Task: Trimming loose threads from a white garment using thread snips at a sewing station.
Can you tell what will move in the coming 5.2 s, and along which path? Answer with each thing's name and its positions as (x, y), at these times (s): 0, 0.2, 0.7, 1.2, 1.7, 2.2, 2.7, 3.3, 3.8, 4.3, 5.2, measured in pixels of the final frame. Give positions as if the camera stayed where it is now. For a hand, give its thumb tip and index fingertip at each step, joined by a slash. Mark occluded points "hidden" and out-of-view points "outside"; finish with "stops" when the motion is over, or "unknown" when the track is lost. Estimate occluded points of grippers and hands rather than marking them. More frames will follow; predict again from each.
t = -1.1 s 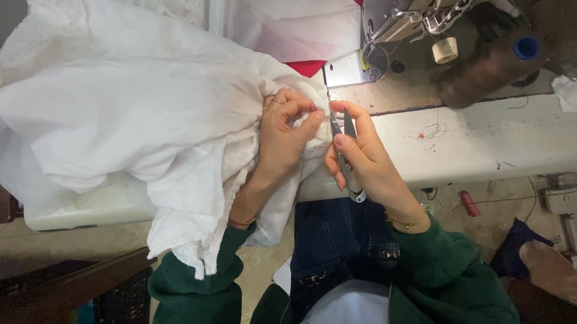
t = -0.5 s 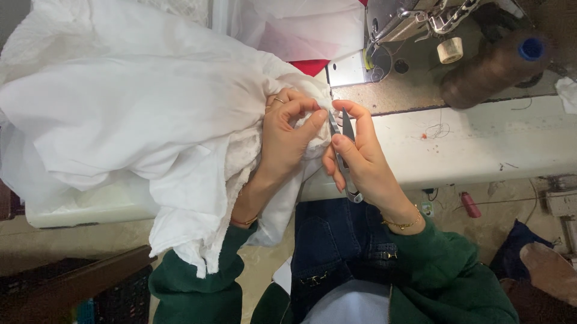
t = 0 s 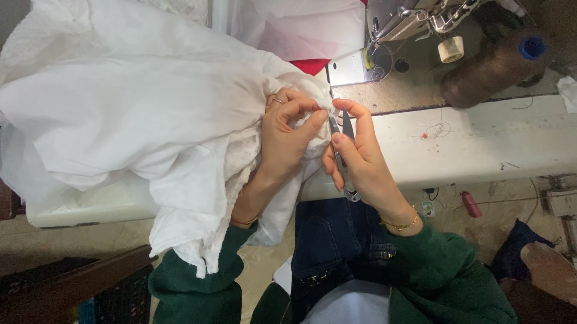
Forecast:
metal thread snips: (344, 154) (343, 153) (343, 151) (344, 150) (349, 151) (345, 147) (348, 129) (355, 151) (355, 131) (350, 129) (356, 125)
right hand: (336, 134)/(337, 103) (337, 133)/(337, 104) (339, 131)/(334, 105) (340, 130)/(336, 104) (344, 124)/(328, 106) (340, 120)/(325, 106) (339, 127)/(339, 101) (342, 120)/(324, 102) (337, 126)/(342, 116) (328, 122)/(333, 122) (339, 115)/(337, 121)

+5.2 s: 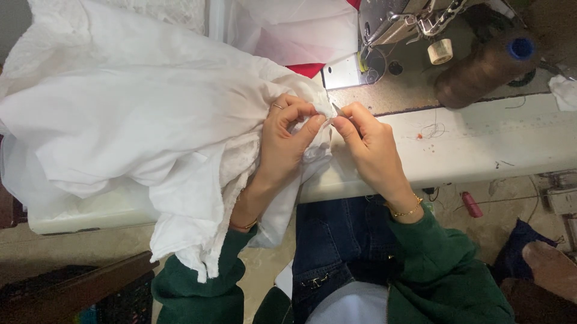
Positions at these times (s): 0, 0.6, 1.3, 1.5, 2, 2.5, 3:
metal thread snips: (353, 127) (367, 119) (363, 135) (367, 137) (358, 133) (365, 124) (364, 126)
left hand: (324, 118)/(322, 116) (316, 123)/(311, 103) (331, 116)/(325, 102) (332, 116)/(333, 115) (329, 114)/(330, 115) (327, 116)/(328, 119) (329, 119)/(329, 119)
right hand: (336, 117)/(334, 124) (343, 108)/(348, 106) (337, 127)/(343, 131) (344, 133)/(346, 140) (336, 117)/(343, 121) (346, 102)/(352, 113) (343, 108)/(348, 115)

